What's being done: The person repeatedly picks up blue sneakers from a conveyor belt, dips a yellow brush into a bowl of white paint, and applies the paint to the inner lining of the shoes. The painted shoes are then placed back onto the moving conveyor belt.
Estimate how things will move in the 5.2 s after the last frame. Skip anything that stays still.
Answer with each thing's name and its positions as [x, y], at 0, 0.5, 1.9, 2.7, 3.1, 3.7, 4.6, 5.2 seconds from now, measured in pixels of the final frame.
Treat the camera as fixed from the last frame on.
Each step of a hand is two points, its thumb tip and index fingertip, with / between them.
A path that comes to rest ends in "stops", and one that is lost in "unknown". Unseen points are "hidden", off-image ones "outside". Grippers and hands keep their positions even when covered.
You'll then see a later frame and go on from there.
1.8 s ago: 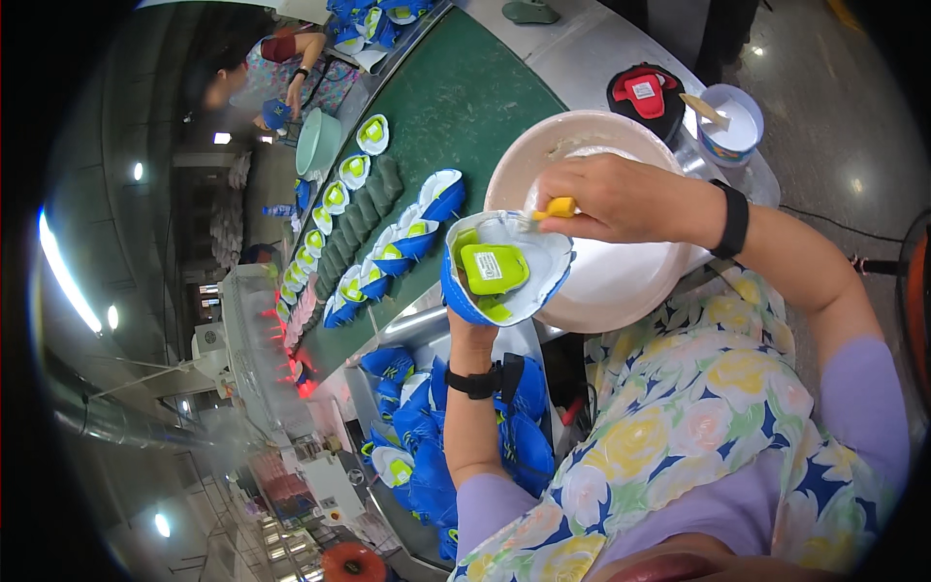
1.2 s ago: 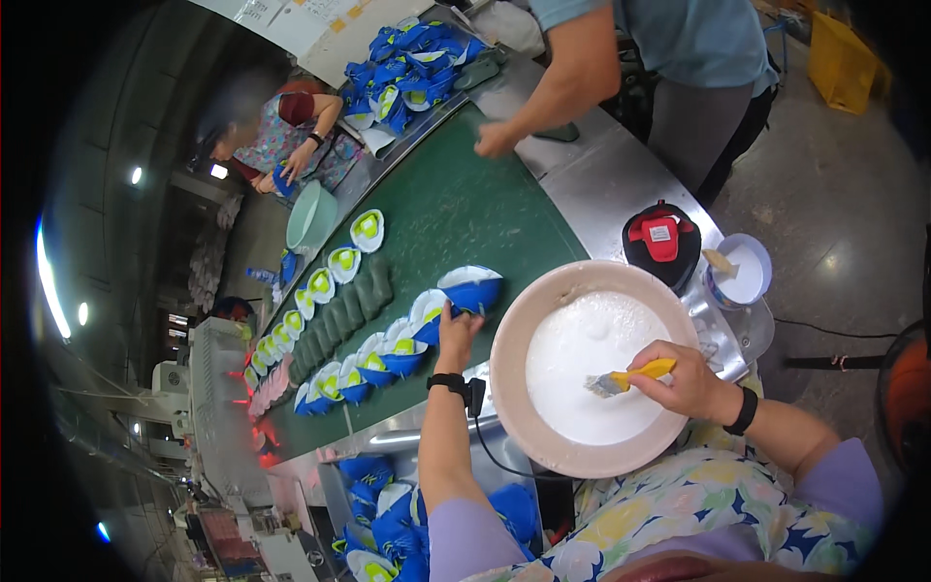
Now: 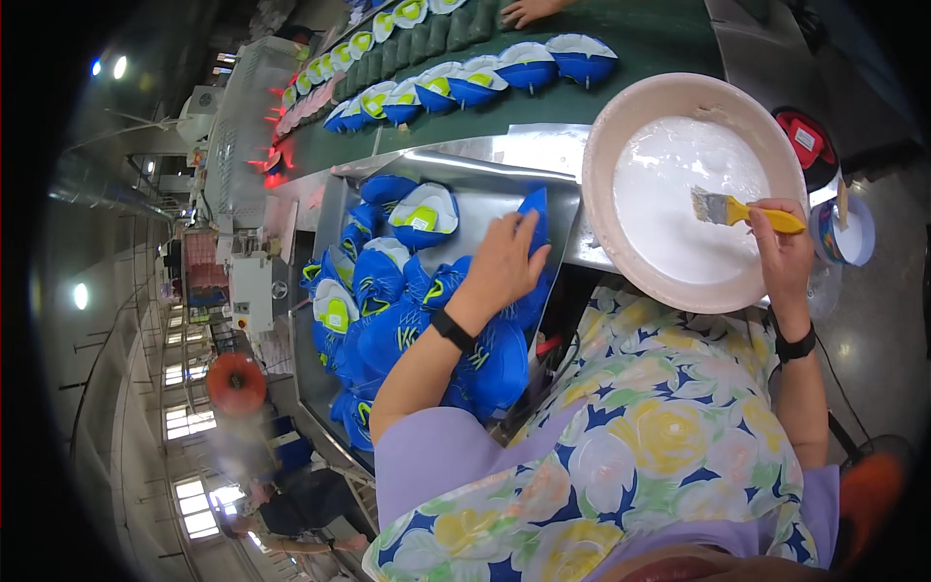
yellow-handled brush: [742, 212] [689, 224] [761, 136] [740, 180] [709, 195] [749, 195] [767, 202] [764, 217]
blue sneaker upper: [529, 240] [519, 220] [640, 200] [709, 144] [679, 184] [711, 228] [683, 158] [605, 54]
left hand: [529, 240]/[532, 214] [502, 263]/[533, 247] [557, 159]/[568, 136] [600, 132]/[576, 90] [602, 168]/[607, 136] [650, 177]/[686, 206] [590, 120]/[600, 104] [590, 69]/[570, 50]
right hand: [754, 214]/[758, 207] [694, 235]/[701, 220] [758, 152]/[762, 127] [748, 161]/[750, 172] [728, 205]/[717, 189] [738, 227]/[747, 198] [768, 221]/[770, 206] [772, 227]/[779, 214]

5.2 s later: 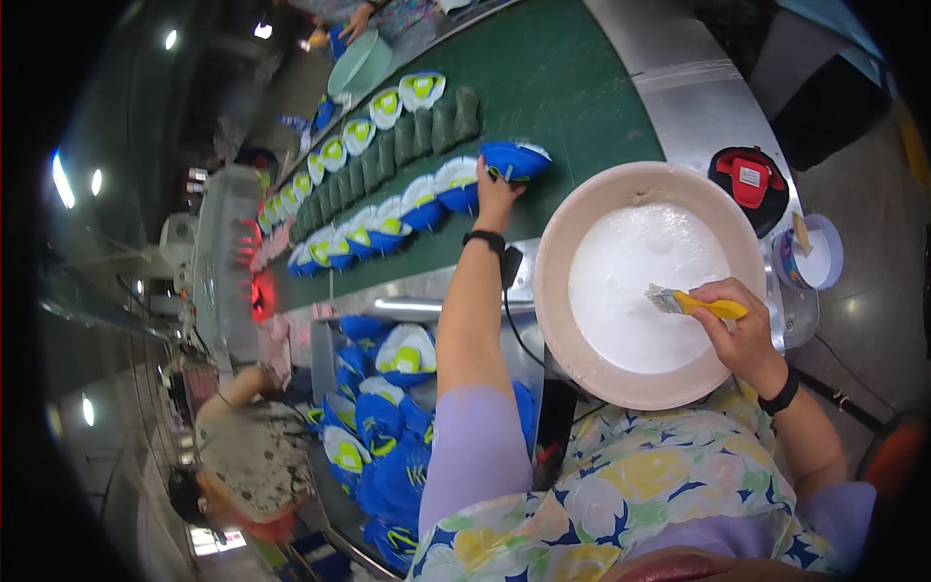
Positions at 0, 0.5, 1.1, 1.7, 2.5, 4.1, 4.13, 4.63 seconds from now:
yellow-handled brush: [692, 304] [697, 299] [685, 295] [725, 290] [713, 276] [725, 284] [721, 292] [743, 301]
blue sneaker upper: [514, 160] [514, 182] stops
blue sneaker upper: [406, 354] [405, 350] [450, 331] [462, 329] [593, 295] [617, 347] [619, 347] [519, 202]
left hand: [509, 172]/[487, 155] [397, 331]/[366, 336] [463, 344]/[462, 316] [418, 306]/[423, 284] [526, 296]/[517, 265] [571, 307]/[591, 277] [572, 303]/[591, 274] [499, 217]/[505, 201]
right hand: [703, 310]/[708, 296] [712, 300]/[712, 289] [684, 301]/[691, 287] [722, 299]/[728, 280] [711, 275]/[723, 260] [720, 315]/[724, 295] [716, 325]/[720, 306] [741, 316]/[750, 299]

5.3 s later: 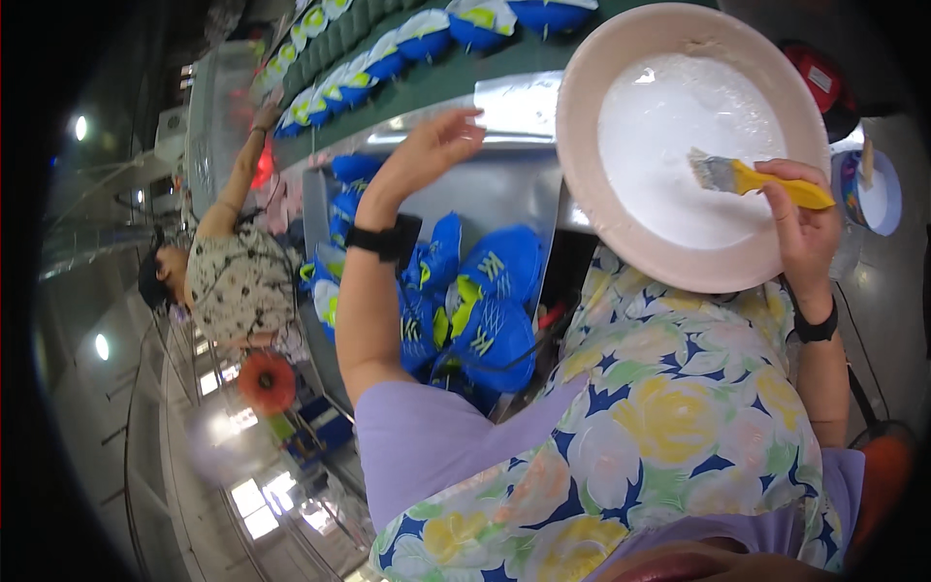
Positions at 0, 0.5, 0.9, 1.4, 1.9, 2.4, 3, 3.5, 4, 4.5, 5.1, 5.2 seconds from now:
yellow-handled brush: [754, 179] [742, 168] [717, 203] [780, 120] [753, 145] [824, 177] [795, 166] [805, 152] [783, 191] [784, 192] [774, 188] [768, 190]
blue sneaker upper: [435, 258] [474, 225] [488, 166] [615, 159] [636, 132] [636, 174] [685, 208] [657, 98] outside outside stops
blue sneaker upper: hidden hidden hidden hidden hidden hidden hidden [560, 272] [560, 272] [560, 272] [517, 186] [531, 176]
left hand: [481, 147]/[484, 113] [448, 236]/[456, 200] [439, 153]/[446, 120] [536, 111]/[558, 70] [540, 124]/[520, 74] [552, 115]/[604, 115] [578, 134]/[621, 115] [573, 62]/[580, 37] [548, 0]/outside [542, 111]/[542, 82] [500, 206]/[475, 176] [499, 201]/[487, 170]
right hand: [768, 187]/[768, 172] [745, 165]/[749, 154] [718, 210]/[724, 188] [781, 128]/[789, 98] [760, 126]/[760, 126] [814, 203]/[825, 170] [793, 163]/[801, 150] [810, 165]/[812, 142] [790, 204]/[799, 190] [794, 201]/[796, 189] [782, 189]/[786, 173] [768, 194]/[774, 175]

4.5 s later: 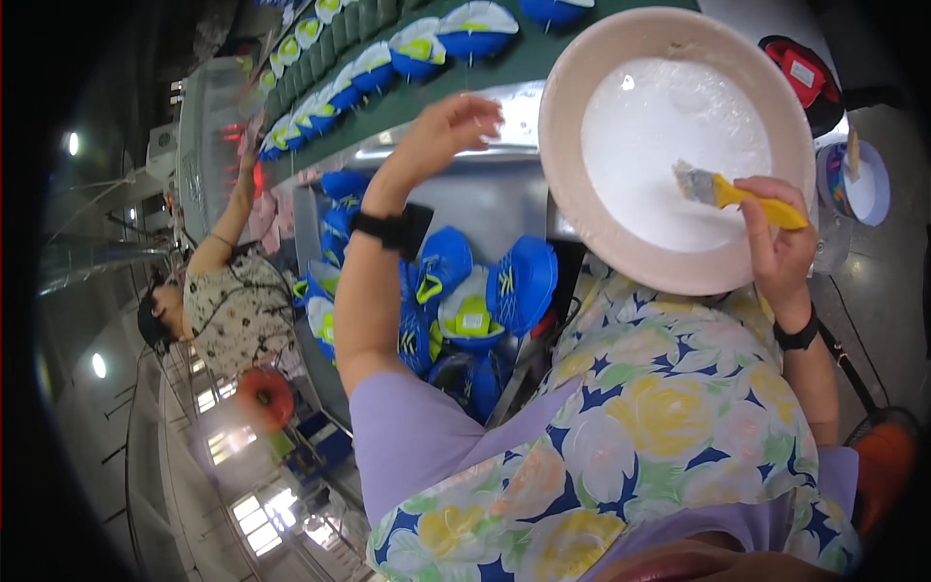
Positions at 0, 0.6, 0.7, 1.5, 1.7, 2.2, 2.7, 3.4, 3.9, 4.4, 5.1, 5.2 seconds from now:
yellow-handled brush: [735, 195] [722, 193] [713, 196] [744, 175] [771, 163] [760, 104] [718, 148] [689, 273] [695, 189] [708, 198] [751, 163] [722, 185]
blue sneaker upper: [522, 284] [479, 208] [489, 200] [486, 192] [454, 174] [570, 150] [573, 117] [621, 256] [609, 208] [623, 216] [652, 232] [657, 222]
left hand: [496, 135]/[498, 106] [467, 227]/[442, 199] [464, 222]/[451, 193] [467, 198]/[485, 173] [429, 174]/[421, 140] [491, 147]/[493, 112] [494, 140]/[476, 99] [575, 192]/[611, 199] [569, 169]/[597, 167] [570, 166]/[600, 167] [554, 136]/[566, 103] [549, 135]/[555, 95]
right hand: [746, 204]/[747, 191] [729, 193]/[734, 176] [712, 200]/[719, 180] [747, 179]/[756, 163] [771, 166]/[778, 149] [739, 122]/[759, 87] [726, 127]/[728, 137] [673, 316]/[683, 282] [689, 219]/[702, 185] [694, 234]/[709, 194] [749, 180]/[756, 158] [721, 215]/[728, 199]

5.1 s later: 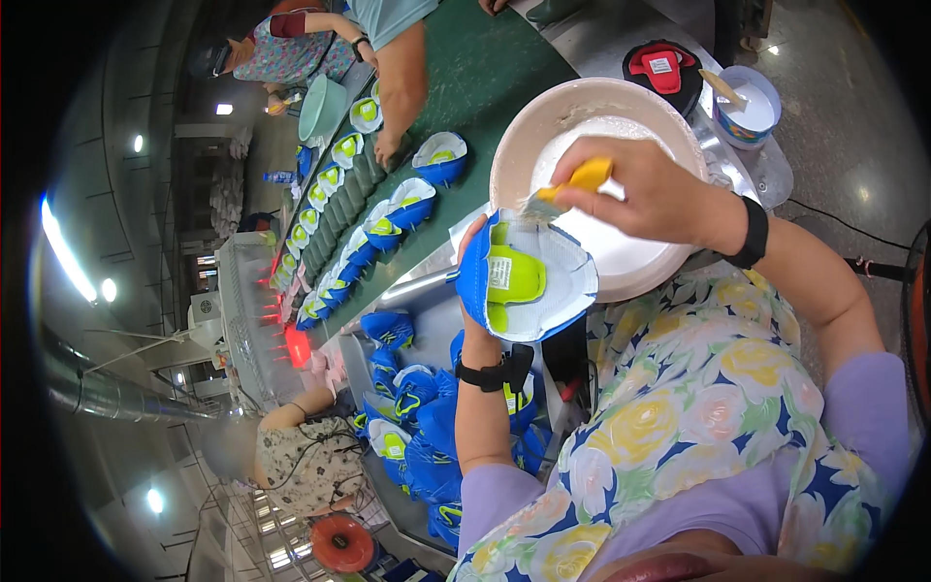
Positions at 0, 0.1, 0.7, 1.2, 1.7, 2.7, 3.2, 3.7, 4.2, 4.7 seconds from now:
yellow-handled brush: [564, 191] [557, 219] [625, 191] [644, 176] [606, 207] [596, 142] [606, 151] [566, 211] [582, 215] [569, 184]
blue sneaker upper: [527, 276] [523, 268] [449, 148] [462, 140] stops
blue sneaker upper: hidden hidden [473, 345] [473, 345] [480, 353] [521, 216] [504, 209] [558, 261] [556, 255] [554, 230]
left hand: [481, 244]/[485, 217] [476, 245]/[475, 215] [452, 172]/[448, 160] [431, 297]/[431, 269] [478, 370]/[482, 345] [473, 242]/[461, 209] [465, 224]/[447, 201] [525, 240]/[560, 228] [523, 237]/[560, 224] [525, 228]/[554, 219]
right hand: [567, 203]/[568, 184] [570, 238]/[566, 225] [639, 193]/[637, 179] [660, 164]/[654, 156] [612, 208]/[610, 192] [588, 145]/[610, 123] [606, 144]/[609, 135] [578, 233]/[566, 217] [593, 213]/[579, 204] [574, 205]/[572, 182]

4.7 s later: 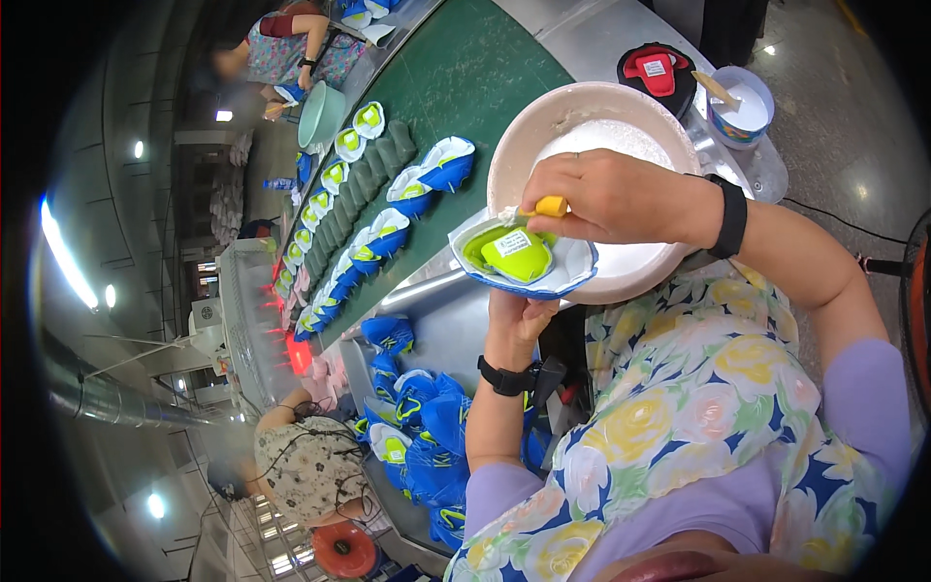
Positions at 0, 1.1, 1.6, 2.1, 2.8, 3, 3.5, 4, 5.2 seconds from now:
yellow-handled brush: [535, 211] [623, 177] [645, 197] [649, 178] [646, 182] [645, 183] [637, 199] [639, 191] [578, 208]
blue sneaker upper: [522, 255] [448, 213] [478, 138] [446, 158] stops
blue sneaker upper: [504, 392] [504, 392] [504, 392] [504, 392] [450, 319] stops
blue sneaker upper: hidden hidden hidden hidden [417, 464] [425, 442] [386, 426] stops
blue sneaker upper: hidden hidden hidden hidden [498, 465] [498, 465] [503, 446] [434, 382] hidden
blue sneaker upper: hidden hidden hidden hidden hidden [534, 444] [507, 413] [468, 364] [499, 288]
left hand: [506, 247]/[532, 239] [442, 232]/[449, 219] [487, 172]/[466, 164] [448, 405]/[412, 373] [462, 350]/[430, 317] [447, 455]/[398, 443] [561, 441]/[488, 444] [482, 396]/[456, 403] [502, 303]/[498, 274]
right hand: [540, 231]/[538, 209] [633, 188]/[631, 171] [659, 193]/[653, 185] [661, 164]/[654, 159] [654, 167]/[650, 165] [655, 167]/[647, 166] [646, 189]/[640, 186] [647, 183]/[644, 179] [583, 208]/[588, 193]

